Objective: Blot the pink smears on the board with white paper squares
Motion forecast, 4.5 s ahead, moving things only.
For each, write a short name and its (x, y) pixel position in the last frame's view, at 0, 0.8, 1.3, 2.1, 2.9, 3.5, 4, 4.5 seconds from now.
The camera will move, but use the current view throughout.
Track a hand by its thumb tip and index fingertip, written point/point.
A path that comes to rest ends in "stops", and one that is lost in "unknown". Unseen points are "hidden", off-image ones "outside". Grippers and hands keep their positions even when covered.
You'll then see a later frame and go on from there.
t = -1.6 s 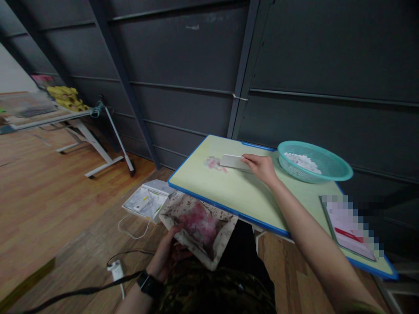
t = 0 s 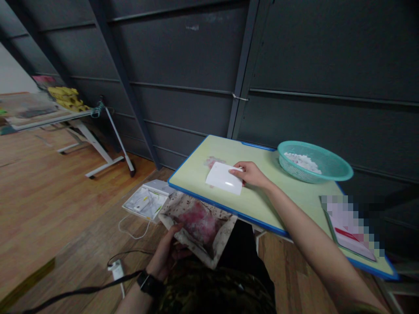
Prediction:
white square card: (225, 178) (220, 173) (215, 160) (216, 164) (237, 166) (233, 169) (223, 175) (213, 185)
right hand: (230, 172)/(232, 174) (229, 166)/(226, 168) (221, 160)/(218, 158) (222, 161)/(217, 160) (244, 159)/(241, 160) (239, 161)/(237, 163) (231, 166)/(228, 167) (220, 177)/(219, 177)

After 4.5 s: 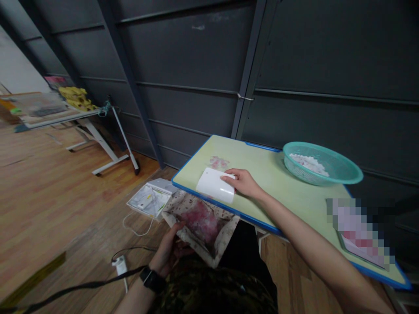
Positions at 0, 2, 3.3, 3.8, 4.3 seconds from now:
white square card: (216, 185) (236, 168) (232, 173) (239, 170) (222, 185)
right hand: (223, 177)/(222, 177) (243, 161)/(241, 161) (239, 166)/(236, 167) (245, 163)/(243, 165) (229, 178)/(231, 181)

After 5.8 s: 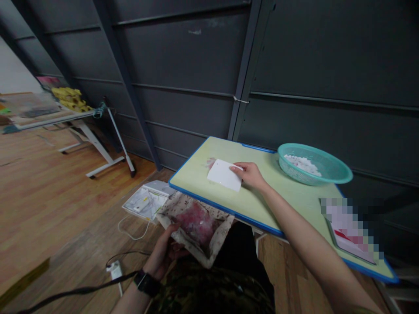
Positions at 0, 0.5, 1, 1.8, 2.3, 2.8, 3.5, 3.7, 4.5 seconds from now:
white square card: (225, 174) (215, 184) (243, 157) (234, 168) (237, 167) (228, 172) (227, 172) (232, 173) (210, 187)
speckled fabric tray with pink contents: hidden (195, 224) (196, 225) (196, 227) (196, 227) (196, 226) (198, 227) (198, 227) (202, 230)
right hand: (232, 168)/(229, 170) (222, 176)/(219, 177) (252, 155)/(250, 153) (241, 162)/(238, 162) (243, 163)/(241, 162) (235, 167)/(233, 167) (235, 166)/(232, 167) (238, 165)/(237, 167) (219, 178)/(216, 179)

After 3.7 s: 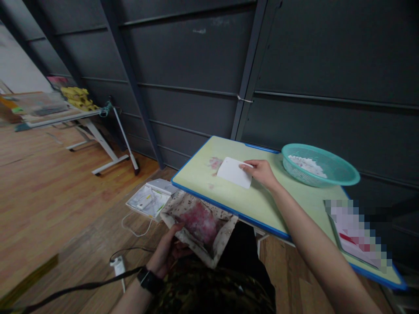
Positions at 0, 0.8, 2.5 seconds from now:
white square card: (234, 173) (212, 186) (235, 167)
right hand: (240, 165)/(239, 167) (221, 177)/(218, 178) (243, 162)/(241, 162)

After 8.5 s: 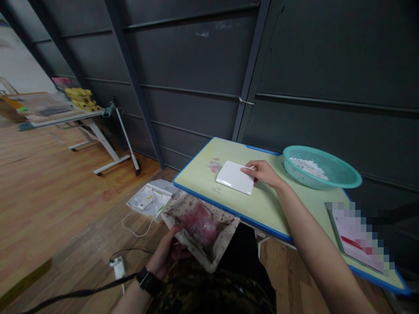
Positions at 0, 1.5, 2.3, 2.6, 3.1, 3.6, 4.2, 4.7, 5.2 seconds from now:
white square card: (236, 177) (236, 175) (237, 175) (230, 179) (223, 182) (240, 165) (240, 170) (240, 170) (233, 173)
right hand: (241, 171)/(244, 175) (242, 167)/(241, 169) (242, 167)/(242, 170) (237, 172)/(237, 176) (231, 174)/(230, 176) (246, 163)/(244, 162) (246, 164)/(243, 165) (245, 164)/(243, 166) (239, 167)/(238, 170)

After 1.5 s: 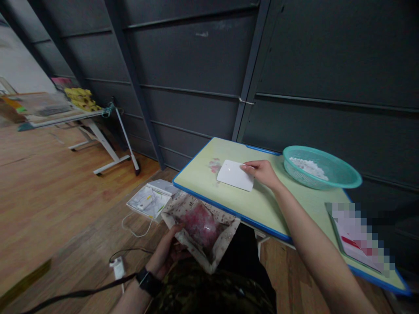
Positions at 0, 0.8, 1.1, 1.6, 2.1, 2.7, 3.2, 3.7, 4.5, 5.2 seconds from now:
white square card: (236, 175) (237, 175) (230, 179) (223, 182) (240, 165) (240, 170) (240, 171) (233, 173) (221, 191) (233, 166)
right hand: (242, 167)/(241, 169) (242, 167)/(243, 170) (237, 172)/(237, 176) (232, 174)/(230, 176) (246, 163)/(244, 162) (246, 164)/(243, 165) (245, 164)/(243, 166) (240, 167)/(238, 170) (226, 182)/(226, 185) (240, 166)/(237, 165)

